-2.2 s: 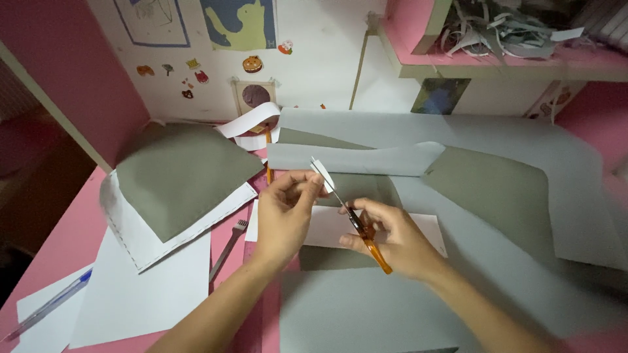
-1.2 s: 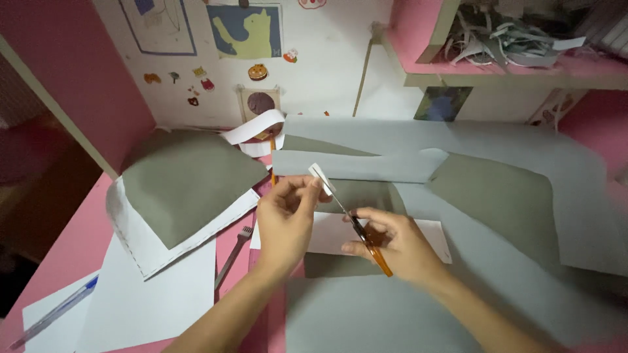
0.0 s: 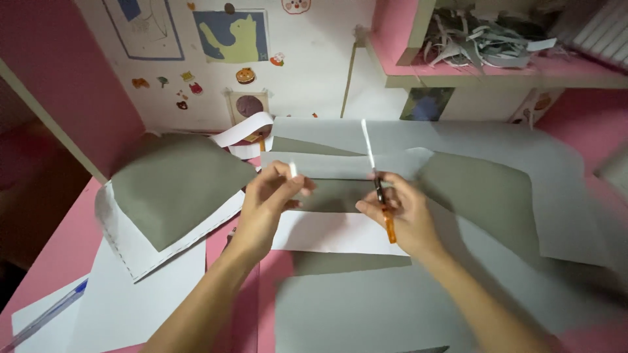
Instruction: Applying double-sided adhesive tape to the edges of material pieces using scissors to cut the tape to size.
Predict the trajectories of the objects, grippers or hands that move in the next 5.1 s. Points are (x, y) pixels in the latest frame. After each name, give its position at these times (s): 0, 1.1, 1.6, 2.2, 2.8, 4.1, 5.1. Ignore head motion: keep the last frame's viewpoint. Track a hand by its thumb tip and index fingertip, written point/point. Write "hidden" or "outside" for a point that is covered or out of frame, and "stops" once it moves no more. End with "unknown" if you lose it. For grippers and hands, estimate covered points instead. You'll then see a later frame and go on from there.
orange-handled scissors: (381, 194) (387, 193) (422, 190) (428, 193) stops
wide white rectangular strip: (332, 232) (332, 232) (332, 232) (332, 232) (337, 231) (318, 226) (320, 226)
small piece of double-sided tape: (292, 171) (345, 189) (310, 165) (344, 183) (347, 191) (353, 194) (321, 155)
small piece of double-sided tape: (367, 137) (353, 214) (352, 196) (384, 213) (391, 219) (387, 222) hidden
left hand: (300, 175)/(298, 185) (345, 227)/(348, 194) (329, 199)/(311, 173) (379, 209)/(342, 188) (381, 215)/(347, 195) (370, 223)/(350, 203) (328, 170)/(321, 156)
right hand: (360, 208)/(370, 176) (366, 206)/(362, 187) (419, 212)/(426, 168) (395, 217)/(403, 212) (404, 218)/(406, 214) (395, 225)/(405, 220) (392, 226)/(405, 219)

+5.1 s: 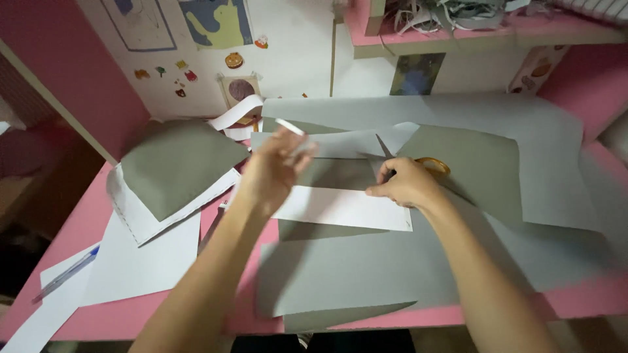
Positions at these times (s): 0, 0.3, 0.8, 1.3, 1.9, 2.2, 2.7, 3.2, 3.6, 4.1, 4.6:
wide white rectangular strip: (319, 206) (322, 205) (333, 209) (325, 212) (328, 214) (328, 215) (311, 202) (325, 211) (321, 213) (339, 208) (308, 186)
small piece of double-sided tape: (289, 126) (263, 153) hidden hidden hidden hidden hidden hidden hidden hidden hidden
left hand: (294, 139)/(292, 128) (262, 149)/(270, 158) (328, 219)/(328, 215) (342, 219)/(346, 216) (342, 223)/(349, 210) (341, 221)/(344, 205) (342, 221)/(346, 202) (340, 224)/(350, 208) (346, 227)/(341, 213) (325, 228)/(333, 193) (282, 194)/(305, 159)
right hand: (368, 195)/(381, 188) (373, 193)/(382, 186) (368, 192)/(372, 188) (367, 204)/(371, 197) (372, 205)/(374, 193) (369, 206)/(370, 199) (371, 205)/(371, 197) (364, 207)/(371, 197) (367, 210)/(372, 195) (385, 170)/(395, 171) (385, 127)/(383, 139)

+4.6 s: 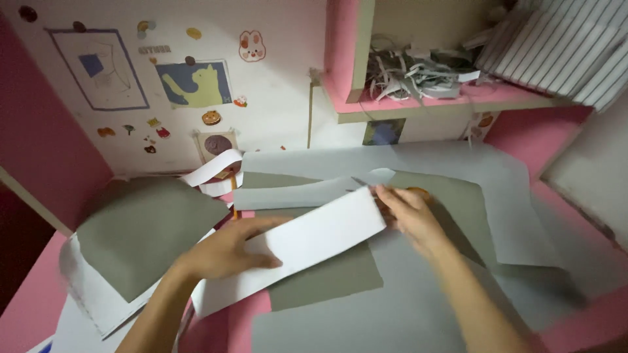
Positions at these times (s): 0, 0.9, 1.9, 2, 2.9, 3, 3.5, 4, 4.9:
wide white rectangular strip: (297, 245) (231, 240) (219, 253) (217, 259) (249, 291) (249, 290) (245, 292) (217, 297) (216, 293)
left hand: (280, 265)/(299, 223) (305, 231)/(308, 219) (310, 254)/(292, 214) (308, 252)/(289, 221) (291, 229)/(283, 235) (292, 230)/(283, 238) (294, 230)/(286, 219) (304, 241)/(312, 237) (304, 243)/(302, 242)
right hand: (372, 185)/(368, 193) (325, 232)/(326, 229) (308, 263)/(312, 258) (311, 252)/(314, 254) (321, 239)/(319, 233) (321, 239)/(317, 234) (321, 237)/(318, 234) (318, 246)/(317, 242) (320, 246)/(319, 243)

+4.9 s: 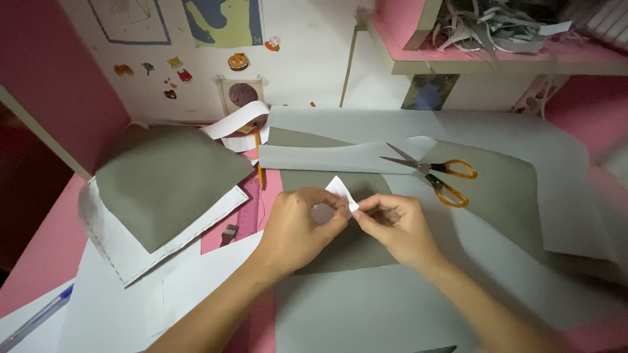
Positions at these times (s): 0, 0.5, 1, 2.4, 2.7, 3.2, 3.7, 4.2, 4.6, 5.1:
wide white rectangular strip: (243, 253) (306, 229) (310, 226) (320, 175) (320, 176) (322, 185) (320, 205) (342, 259) (361, 201) (354, 209)
left hand: (345, 209)/(341, 209) (219, 165)/(231, 172) (323, 180)/(323, 171) (350, 212)/(356, 213) (345, 210)/(352, 204) (352, 216)/(354, 206) (267, 154)/(283, 154) (254, 140)/(254, 160) (315, 169)/(306, 199) (327, 182)/(332, 189)
right hand: (356, 214)/(354, 211) (394, 174)/(395, 174) (393, 171)/(388, 171) (356, 216)/(356, 211) (356, 219)/(355, 212) (359, 216)/(356, 213) (368, 208)/(367, 209) (346, 244)/(346, 236) (379, 211)/(372, 193) (367, 214)/(375, 188)

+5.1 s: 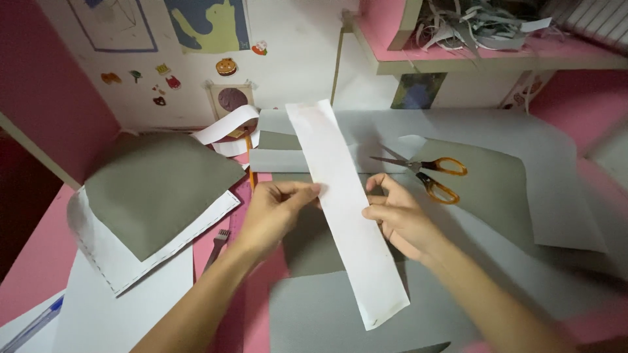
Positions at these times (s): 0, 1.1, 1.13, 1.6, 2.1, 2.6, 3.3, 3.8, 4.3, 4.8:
wide white rectangular strip: (346, 211) (367, 196) (367, 198) (363, 200) (363, 186) (360, 175) (339, 255) (348, 275) (346, 277) (343, 281)
left hand: (318, 185)/(324, 191) (334, 222)/(332, 229) (334, 223)/(330, 232) (326, 217)/(335, 224) (327, 211)/(334, 206) (230, 161)/(231, 165) (313, 188)/(299, 208) (338, 209)/(339, 205) (334, 207)/(336, 205) (332, 211)/(334, 205)
right hand: (360, 215)/(367, 189) (346, 231)/(357, 218) (346, 232)/(359, 218) (350, 236)/(352, 226) (348, 232)/(347, 218) (360, 230)/(358, 197) (356, 198)/(344, 188) (347, 208)/(353, 210) (348, 210)/(346, 211) (345, 214)/(348, 216)

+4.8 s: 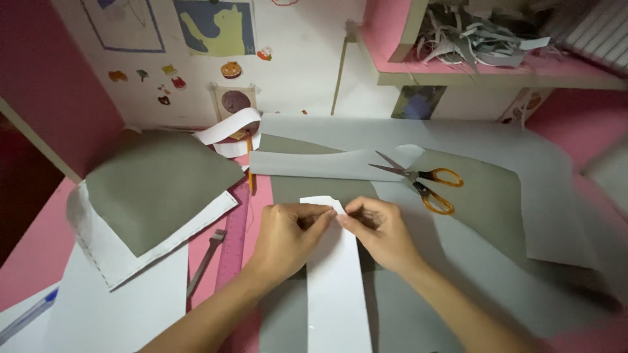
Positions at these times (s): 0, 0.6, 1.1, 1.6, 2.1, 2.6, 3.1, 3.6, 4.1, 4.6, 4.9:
wide white rectangular strip: (336, 284) (343, 286) (334, 286) (327, 287) (356, 271) (383, 262) (391, 230) (393, 234) (389, 261) (621, 156) (607, 241)
white tape backing scraps: hidden hidden hidden hidden (303, 181) (413, 89) outside hidden hidden hidden hidden
left hand: (328, 215)/(330, 210) (328, 216)/(331, 210) (330, 218)/(330, 213) (330, 222)/(329, 219) (297, 180)/(298, 189) (315, 148)/(308, 160) outside outside unknown
right hand: (340, 219)/(343, 221) (341, 219)/(345, 219) (337, 223)/(341, 221) (338, 230)/(340, 227) (362, 198)/(363, 197) (386, 185)/(398, 169) (404, 179)/(410, 168) (404, 178)/(410, 170) (425, 173)/(421, 176) outside (594, 302)/(585, 302)

